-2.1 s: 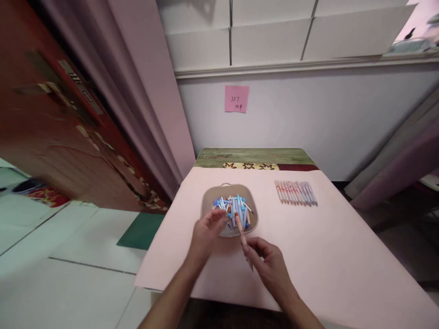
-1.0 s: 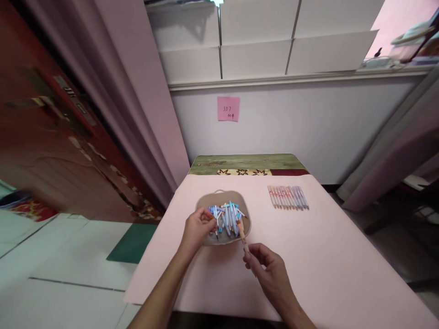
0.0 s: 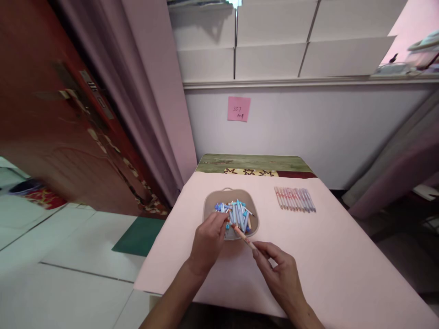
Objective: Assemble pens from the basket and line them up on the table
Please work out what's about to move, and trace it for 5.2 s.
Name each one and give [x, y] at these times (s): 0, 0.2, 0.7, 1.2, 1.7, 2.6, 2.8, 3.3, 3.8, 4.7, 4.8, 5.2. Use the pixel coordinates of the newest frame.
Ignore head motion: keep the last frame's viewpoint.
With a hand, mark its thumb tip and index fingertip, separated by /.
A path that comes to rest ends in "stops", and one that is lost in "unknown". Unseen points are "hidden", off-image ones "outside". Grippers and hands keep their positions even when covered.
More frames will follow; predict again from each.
peach pen: [248, 241] [248, 242] [244, 243] [241, 241] [239, 242] [307, 219] [320, 223] [321, 225] [320, 222] [323, 232] stops
beige basket of pen parts: [231, 214] [231, 214] [231, 214] [231, 214] [231, 214] [231, 214] [231, 214] [231, 214] [231, 214] [224, 214] [224, 213] [221, 205]
left hand: [225, 221]/[231, 218] [226, 223]/[233, 218] [225, 222]/[232, 213] [228, 219]/[229, 219] [233, 222]/[231, 221] [219, 221]/[216, 218] [210, 222]/[206, 220] [211, 221]/[207, 219] [199, 224]/[196, 222] [202, 223]/[201, 214] [201, 220]/[197, 212] [220, 206]/[223, 208]
right hand: [256, 252]/[251, 248] [255, 252]/[251, 248] [250, 253]/[245, 252] [249, 254]/[244, 254] [245, 257]/[245, 259] [312, 229]/[314, 232] [330, 234]/[329, 236] [330, 233]/[329, 234] [318, 227]/[322, 230] [251, 224]/[254, 222] [252, 223]/[254, 221] [263, 209]/[264, 212]

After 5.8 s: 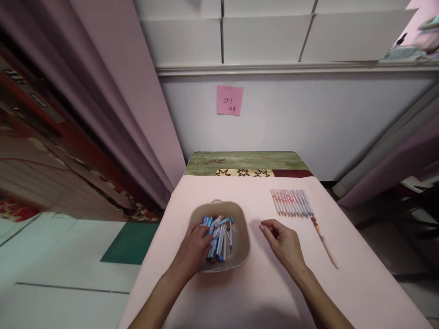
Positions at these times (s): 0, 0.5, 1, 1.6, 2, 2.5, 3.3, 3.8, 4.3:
peach pen barrel: hidden hidden hidden hidden hidden [227, 247] [192, 241] [197, 242] [200, 246]
left hand: [209, 245]/[215, 244] [204, 240]/[208, 238] [193, 236]/[196, 233] [194, 239]/[197, 236] [192, 241]/[196, 236] [216, 257]/[223, 243] [198, 244]/[198, 242] [200, 242]/[201, 238] [205, 247]/[206, 244]
right hand: [263, 227]/[263, 227] [249, 237]/[249, 225] [234, 232]/[236, 232] [228, 233]/[229, 231] [230, 229]/[230, 224] [226, 248]/[226, 244] [227, 223]/[227, 225] [238, 214]/[237, 215] [226, 224]/[227, 224]

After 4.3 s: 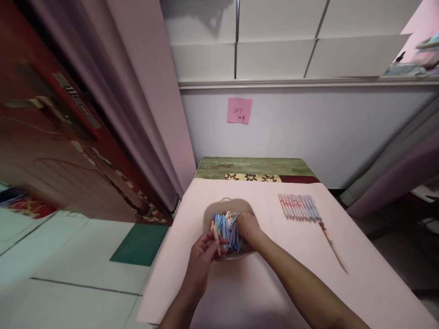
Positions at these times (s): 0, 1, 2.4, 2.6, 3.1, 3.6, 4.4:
peach pen barrel: [217, 239] [227, 238] [213, 231] [210, 223] [229, 212] [230, 209] [225, 231]
short peach pen top section: hidden hidden hidden hidden hidden [235, 211] [242, 226]
small white pen plunger: hidden [244, 218] [263, 209] [259, 213] [255, 214] [260, 215] [249, 216]
left hand: [222, 239]/[221, 237] [231, 238]/[229, 235] [216, 227]/[216, 229] [213, 221]/[213, 219] [231, 216]/[230, 219] [238, 212]/[235, 215] [245, 230]/[244, 229]
right hand: [237, 223]/[237, 224] [245, 220]/[240, 215] [262, 205]/[261, 206] [262, 210]/[260, 211] [259, 214]/[259, 215] [263, 214]/[263, 214] [252, 218]/[249, 216]

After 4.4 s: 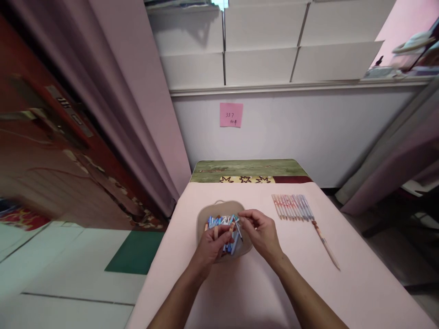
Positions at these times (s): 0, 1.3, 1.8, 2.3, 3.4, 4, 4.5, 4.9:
peach pen barrel: [215, 233] [202, 228] [207, 232] [207, 230] [187, 246] [189, 245] [190, 243] [200, 239]
short peach pen top section: [232, 228] [214, 219] [218, 221] [218, 222] [200, 234] [200, 234] [201, 234] [212, 229]
small white pen plunger: [238, 218] [234, 223] [227, 226] [225, 229] hidden hidden hidden hidden
left hand: [233, 231]/[234, 231] [216, 218]/[219, 224] [222, 223]/[222, 223] [222, 222]/[222, 223] [203, 234]/[203, 232] [203, 235]/[203, 233] [204, 234]/[204, 232] [214, 231]/[214, 228]
right hand: [241, 219]/[239, 217] [237, 225]/[236, 222] [233, 225]/[229, 226] [226, 231]/[227, 234] [233, 213]/[231, 215] [221, 220]/[223, 214] unknown

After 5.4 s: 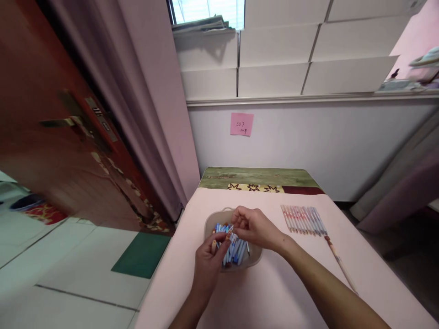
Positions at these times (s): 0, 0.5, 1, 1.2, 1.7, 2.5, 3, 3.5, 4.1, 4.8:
peach pen barrel: [213, 247] [215, 255] [218, 264] [223, 266] [219, 281] [205, 274] [220, 272] [234, 280] [240, 282] [245, 273]
short peach pen top section: [228, 236] [232, 246] [232, 252] [234, 259] [231, 267] [219, 260] [231, 264] [244, 273] hidden hidden
white pen refill: hidden hidden hidden hidden hidden hidden [243, 242] [248, 253] [244, 253] [247, 268]
left hand: [229, 241]/[229, 237] [234, 252]/[232, 247] [237, 258]/[237, 254] [239, 263]/[239, 256] [235, 272]/[232, 263] [222, 265]/[221, 256] [233, 267]/[235, 269] [248, 276]/[247, 284] [254, 281]/[254, 286] [253, 278]/[253, 277]
right hand: [237, 232]/[235, 227] [236, 240]/[237, 233] [241, 254]/[238, 244] [234, 270]/[234, 268] [246, 270]/[242, 264] [242, 237]/[243, 234] [242, 249]/[244, 248] [242, 268]/[244, 264] [246, 276]/[244, 278] [247, 281]/[250, 279]

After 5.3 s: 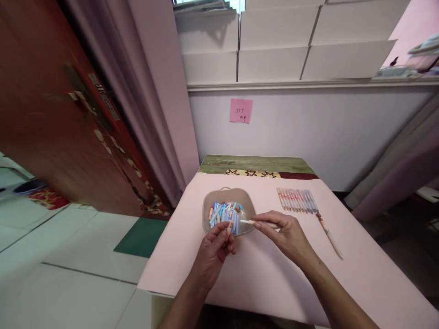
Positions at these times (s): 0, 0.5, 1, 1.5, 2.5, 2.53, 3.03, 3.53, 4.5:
peach pen barrel: [264, 224] [259, 228] [251, 233] [248, 234] [244, 234] [244, 235] [243, 232] [246, 237] [265, 236]
short peach pen top section: [230, 228] [229, 233] [221, 220] [224, 222] [229, 225] [229, 225] [226, 223] [228, 221] [257, 212]
white pen refill: [246, 221] [240, 228] [234, 226] hidden hidden hidden hidden hidden hidden
left hand: [228, 231]/[231, 227] [228, 234]/[228, 233] [226, 220]/[225, 220] [230, 222]/[228, 220] [239, 227]/[234, 223] [239, 227]/[234, 223] [235, 225]/[231, 221] [236, 223]/[231, 218] [241, 205]/[241, 206]
right hand: [257, 226]/[253, 221] [257, 231]/[251, 227] [246, 234]/[244, 226] [246, 235]/[247, 235] [250, 231]/[249, 246] [249, 231]/[248, 244] [249, 236]/[248, 242] [245, 240]/[243, 240] [264, 231]/[258, 234]

